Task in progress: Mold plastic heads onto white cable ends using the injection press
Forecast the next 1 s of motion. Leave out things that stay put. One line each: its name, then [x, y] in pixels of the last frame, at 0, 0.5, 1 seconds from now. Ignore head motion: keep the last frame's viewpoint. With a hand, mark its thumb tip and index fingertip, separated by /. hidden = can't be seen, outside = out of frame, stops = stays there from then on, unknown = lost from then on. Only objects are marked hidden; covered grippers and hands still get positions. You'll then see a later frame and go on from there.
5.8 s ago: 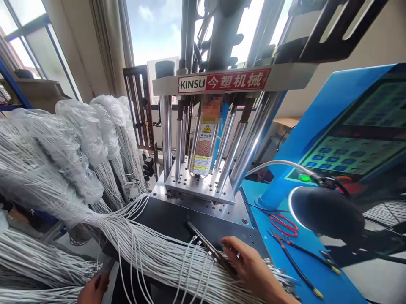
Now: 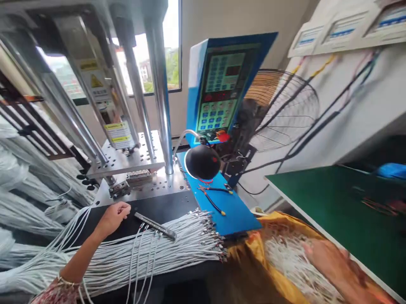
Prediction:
left hand: [130, 208]/[130, 209] [129, 218]/[132, 219] [128, 219]/[131, 220]

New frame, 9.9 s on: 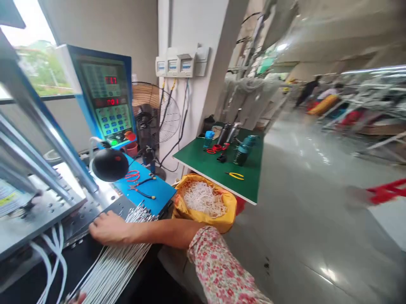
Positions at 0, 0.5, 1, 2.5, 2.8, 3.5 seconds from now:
metal cable fixture bar: hidden [83, 251] [63, 273] [60, 284] [60, 285] [63, 280]
right hand: [97, 231]/[98, 230] [98, 253]/[98, 253] [71, 272]/[81, 282] [73, 281]/[86, 285] [73, 282]/[87, 287] [75, 279]/[91, 281]

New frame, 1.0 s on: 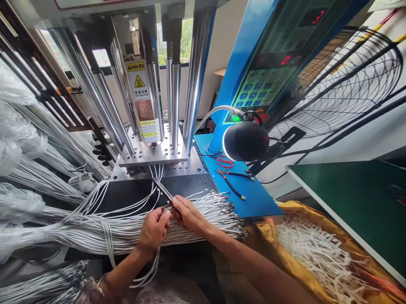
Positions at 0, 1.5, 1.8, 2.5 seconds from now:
left hand: [171, 209]/[171, 219] [170, 209]/[170, 219] [170, 209]/[169, 218] [161, 203]/[164, 211]
right hand: [171, 198]/[173, 208] [171, 203]/[176, 213] [171, 205]/[176, 214] [174, 205]/[180, 214]

